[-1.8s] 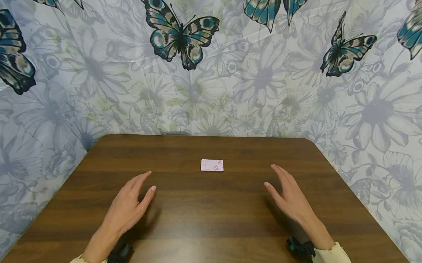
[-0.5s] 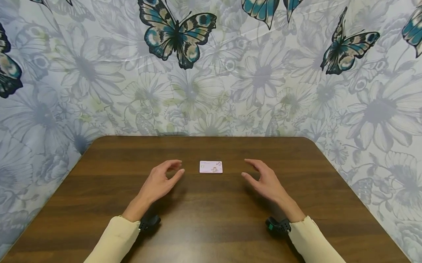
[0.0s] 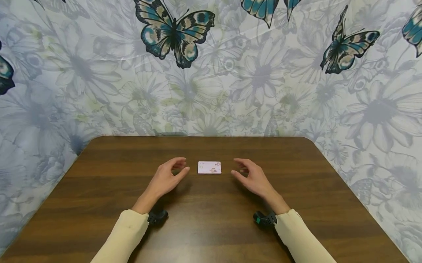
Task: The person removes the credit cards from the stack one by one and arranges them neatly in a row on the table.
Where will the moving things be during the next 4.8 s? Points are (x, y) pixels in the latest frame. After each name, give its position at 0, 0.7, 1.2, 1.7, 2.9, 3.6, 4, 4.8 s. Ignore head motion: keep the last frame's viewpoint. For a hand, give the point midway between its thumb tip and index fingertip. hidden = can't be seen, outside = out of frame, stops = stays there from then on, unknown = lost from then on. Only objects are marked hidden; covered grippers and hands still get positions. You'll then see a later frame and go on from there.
left hand: (187, 166) (194, 166) (197, 167) stops
right hand: (233, 168) (225, 168) (223, 168) (220, 168) stops

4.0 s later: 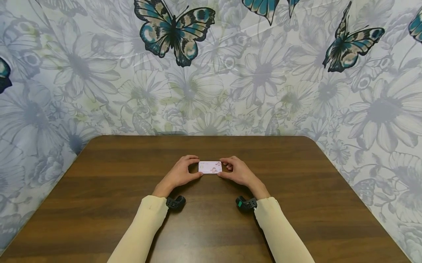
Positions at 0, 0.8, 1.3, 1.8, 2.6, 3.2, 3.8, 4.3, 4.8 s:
pink floral card: (210, 167) (210, 167) (210, 166) (207, 167) (198, 171) (189, 176) (181, 180) (178, 182) (177, 184)
left hand: (200, 168) (200, 168) (199, 167) (196, 167) (187, 173) (177, 178) (170, 183) (167, 184) (166, 186)
right hand: (219, 168) (219, 168) (218, 167) (215, 168) (208, 173) (198, 179) (190, 183) (187, 185) (186, 186)

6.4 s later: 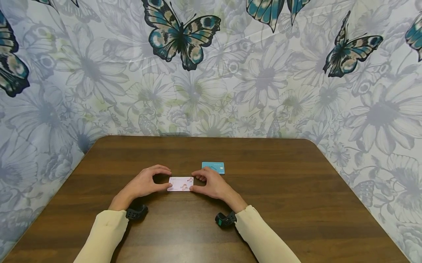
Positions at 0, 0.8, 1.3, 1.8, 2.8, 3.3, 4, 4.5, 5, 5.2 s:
left hand: (170, 181) (184, 173) (190, 170) (197, 170) (203, 168) stops
right hand: (190, 183) (199, 175) (207, 170) (215, 168) (220, 168) stops

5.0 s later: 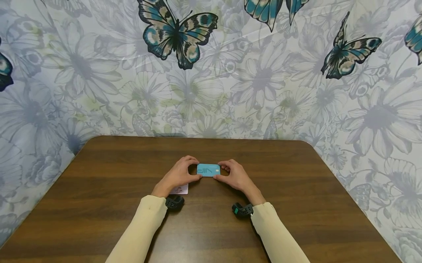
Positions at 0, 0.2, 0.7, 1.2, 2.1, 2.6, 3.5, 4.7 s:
teal VIP card: (209, 170) (209, 170) (208, 169) (208, 172) (206, 177) (208, 182) (207, 187) (207, 187)
left hand: (199, 171) (200, 170) (199, 170) (198, 173) (196, 178) (197, 183) (197, 190) (197, 189)
right hand: (216, 172) (216, 172) (216, 171) (215, 173) (214, 178) (216, 183) (216, 189) (216, 187)

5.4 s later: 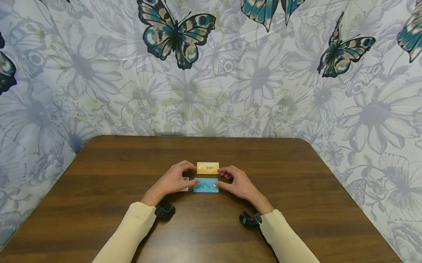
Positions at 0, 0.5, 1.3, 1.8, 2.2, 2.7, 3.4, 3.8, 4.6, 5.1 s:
yellow card: (208, 168) (208, 168) (208, 168) (208, 168) (208, 168) (208, 168) (208, 167) (209, 167) (217, 173) (224, 177)
left hand: (197, 176) (198, 173) (199, 169) (199, 168) (200, 169) (200, 170) (199, 169) (200, 168) (208, 175) (215, 179)
right hand: (217, 179) (220, 174) (217, 169) (216, 169) (216, 169) (216, 170) (216, 169) (217, 168) (226, 174) (233, 179)

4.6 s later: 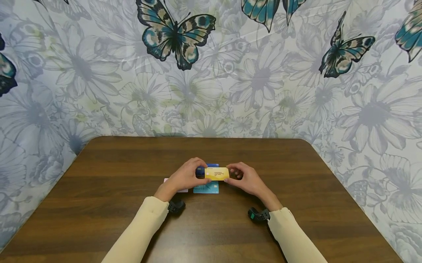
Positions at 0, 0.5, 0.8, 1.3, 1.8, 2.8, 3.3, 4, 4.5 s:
yellow card: (217, 174) (224, 178) (228, 182) (235, 186) stops
left hand: (208, 176) (215, 180) (219, 183) (226, 187) (230, 188) (230, 189) (229, 189) (230, 183) (220, 173)
right hand: (226, 175) (233, 180) (238, 183) (244, 187) (248, 188) (247, 188) (247, 188) (247, 186) (241, 179)

